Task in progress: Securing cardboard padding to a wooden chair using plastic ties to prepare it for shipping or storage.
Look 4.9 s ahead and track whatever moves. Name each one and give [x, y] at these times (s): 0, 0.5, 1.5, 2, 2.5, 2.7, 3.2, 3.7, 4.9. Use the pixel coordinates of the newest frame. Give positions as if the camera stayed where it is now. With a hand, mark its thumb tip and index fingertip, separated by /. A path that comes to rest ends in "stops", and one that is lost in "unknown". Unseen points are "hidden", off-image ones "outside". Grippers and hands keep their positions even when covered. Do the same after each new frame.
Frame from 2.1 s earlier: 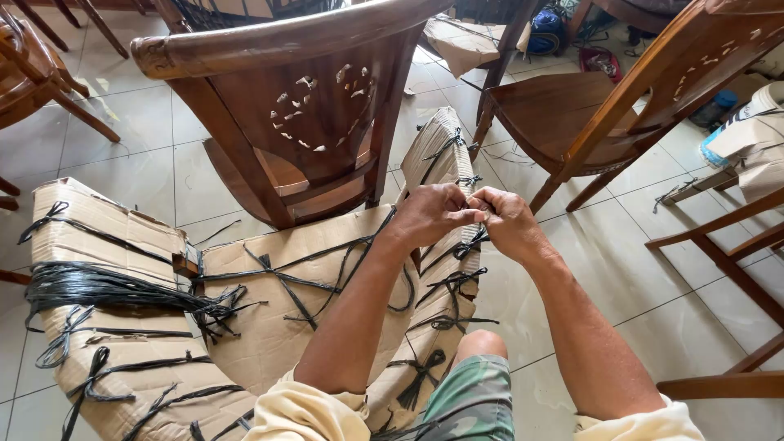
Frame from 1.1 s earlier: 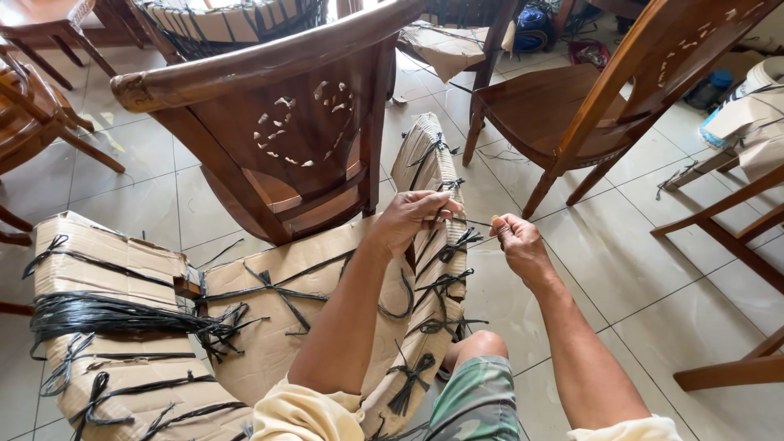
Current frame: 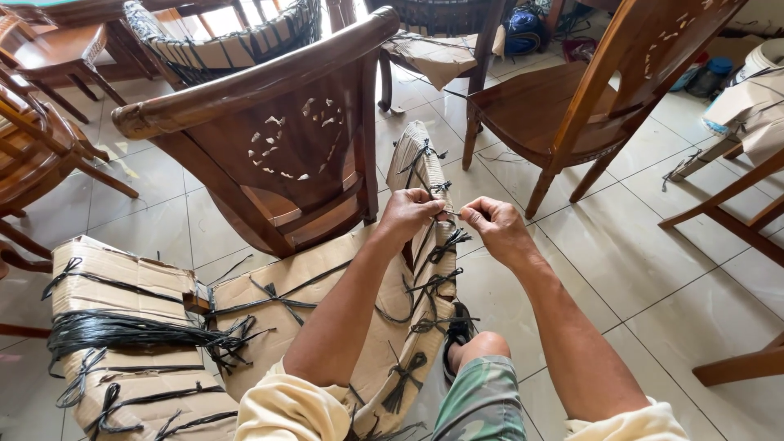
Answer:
black plastic tie: [450, 214] [450, 222] [450, 216] [455, 219] [436, 200] stops
black plastic tie: [398, 318] [398, 318] [398, 318] [398, 318] [398, 318] [398, 318] [398, 318] [374, 321] [332, 237]
left hand: [444, 201]/[442, 206] [444, 210]/[433, 208] [443, 218]/[446, 208] [430, 218]/[421, 209] [395, 248]/[388, 237] [360, 250]/[354, 240] [357, 317]/[354, 306] [332, 317]/[341, 312] [247, 248]/[247, 244]
right hand: [463, 210]/[462, 217] [458, 224]/[458, 228] [449, 217]/[436, 216] [478, 218]/[477, 216] [492, 201]/[485, 186] [439, 188]/[429, 180] [296, 270]/[295, 269] [338, 299]/[331, 300] [356, 342]/[354, 333]

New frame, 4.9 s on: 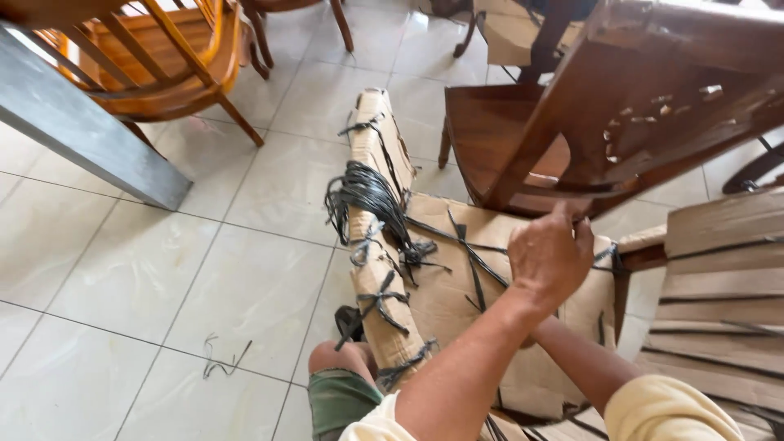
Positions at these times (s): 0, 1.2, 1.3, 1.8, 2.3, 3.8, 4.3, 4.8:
black plastic tie: [586, 233] [600, 205] [599, 209] [570, 220] [577, 210] [583, 207] stops
left hand: [587, 223]/[578, 214] [605, 215]/[604, 235] [607, 220]/[604, 239] [600, 222]/[598, 238] [587, 212]/[583, 223] [595, 214]/[586, 223] stops
right hand: [514, 332]/[512, 321] [680, 201]/[674, 175] [678, 197]/[676, 172] [614, 221]/[614, 220] [648, 204]/[640, 213] [653, 195]/[633, 211] [675, 182]/[657, 225] [664, 194]/[654, 201]

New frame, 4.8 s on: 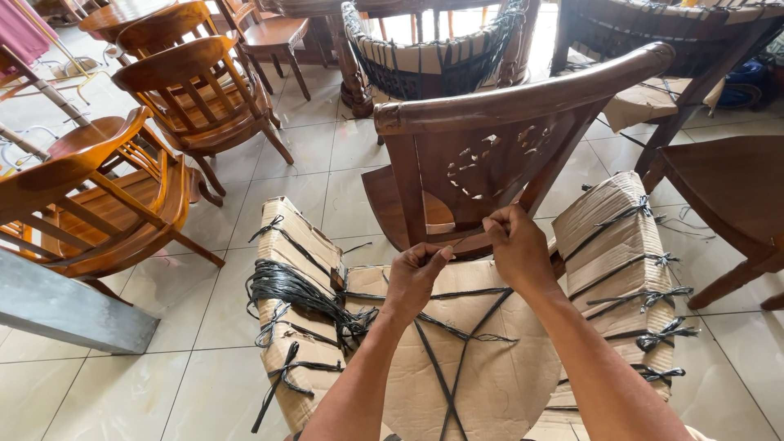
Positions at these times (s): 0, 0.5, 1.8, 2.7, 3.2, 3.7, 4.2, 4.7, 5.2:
left hand: [450, 251]/[453, 258] [448, 251]/[450, 263] [430, 244]/[431, 256] [436, 252]/[434, 268] [432, 246]/[427, 264] [425, 240]/[430, 266] [435, 247]/[437, 259] [431, 244]/[432, 268] [443, 257]/[442, 269]
right hand: [487, 220]/[489, 225] [493, 207]/[496, 239] [501, 206]/[498, 237] [529, 198]/[520, 212] [528, 196]/[520, 212] [533, 196]/[524, 210] [535, 195]/[526, 208] stops

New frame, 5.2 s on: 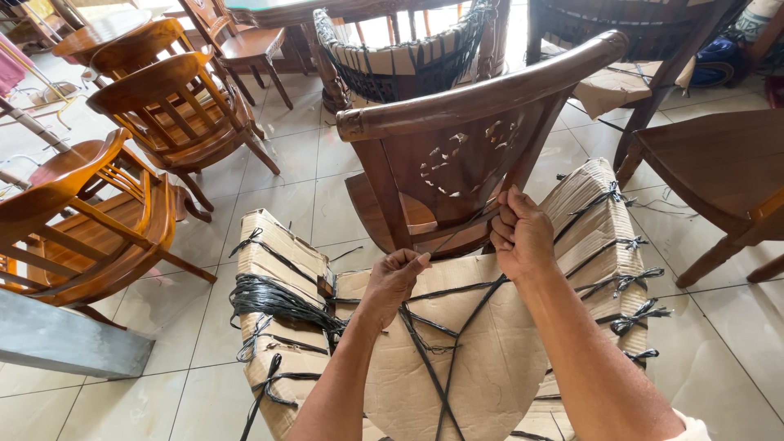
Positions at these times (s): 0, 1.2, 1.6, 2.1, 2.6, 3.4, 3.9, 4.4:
black plastic tie: [453, 236] [444, 236] [418, 259] [420, 256] [423, 258] [435, 239] [415, 262] [515, 268]
left hand: [426, 256]/[426, 268] [410, 258]/[420, 268] [405, 270]/[401, 227] [414, 255]/[416, 260] [417, 259]/[416, 261] [411, 257]/[412, 261] [416, 266]/[415, 272] [509, 276]/[506, 280]
right hand: [515, 188]/[505, 200] [499, 188]/[486, 205] [423, 246]/[423, 257] [423, 248]/[433, 262] [430, 243]/[435, 248] [469, 200]/[461, 221] [674, 215]/[649, 222] [641, 297]/[625, 292]

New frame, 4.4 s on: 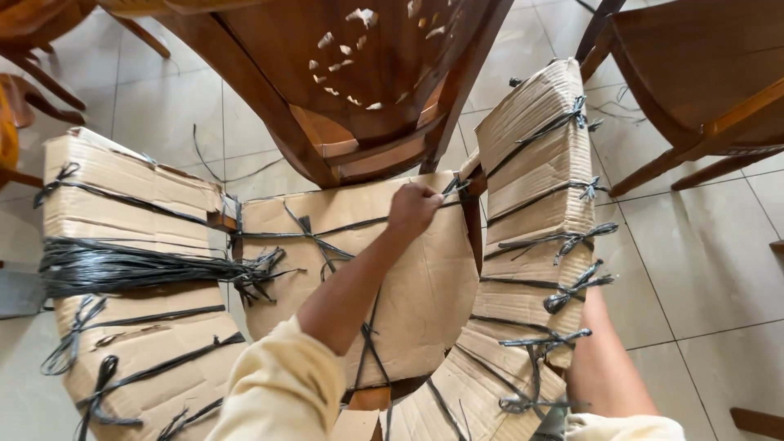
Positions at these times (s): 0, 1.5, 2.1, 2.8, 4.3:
black plastic tie: [451, 187] [571, 166] [553, 126] [550, 125] [534, 148]
left hand: [443, 198]/[440, 202] [509, 121]/[502, 137] [560, 138]/[554, 135] [550, 119]/[544, 132] [538, 156]/[521, 146]
right hand: [580, 217]/[565, 212] [607, 137]/[594, 144] [578, 104]/[560, 103] [587, 123]/[586, 113] [540, 139]/[541, 142]

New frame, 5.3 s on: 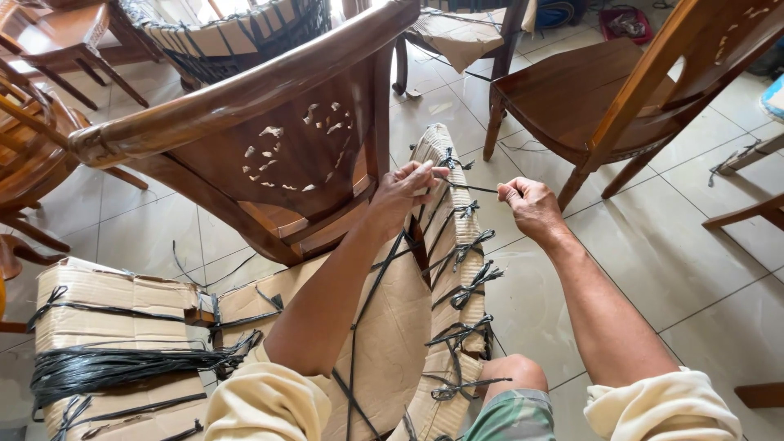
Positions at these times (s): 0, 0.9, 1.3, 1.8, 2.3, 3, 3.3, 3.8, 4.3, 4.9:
black plastic tie: [467, 186] [466, 166] [462, 175] [459, 177] [462, 178] [463, 185] [443, 171] stops
left hand: [431, 165]/[434, 178] [470, 170]/[469, 171] [461, 165]/[447, 151] [450, 178]/[450, 153] [453, 176]/[454, 175] [448, 188]/[444, 185] [436, 198]/[422, 181] [296, 201]/[320, 201] [285, 257]/[301, 255] [335, 308]/[333, 281]
right hand: [499, 187]/[501, 202] [471, 163]/[462, 170] [463, 170]/[465, 177] [465, 177]/[462, 172] [467, 173]/[464, 179] [479, 177]/[484, 187] [502, 158]/[500, 156] [290, 278]/[219, 210] [272, 314]/[227, 274] [277, 267]/[291, 272]

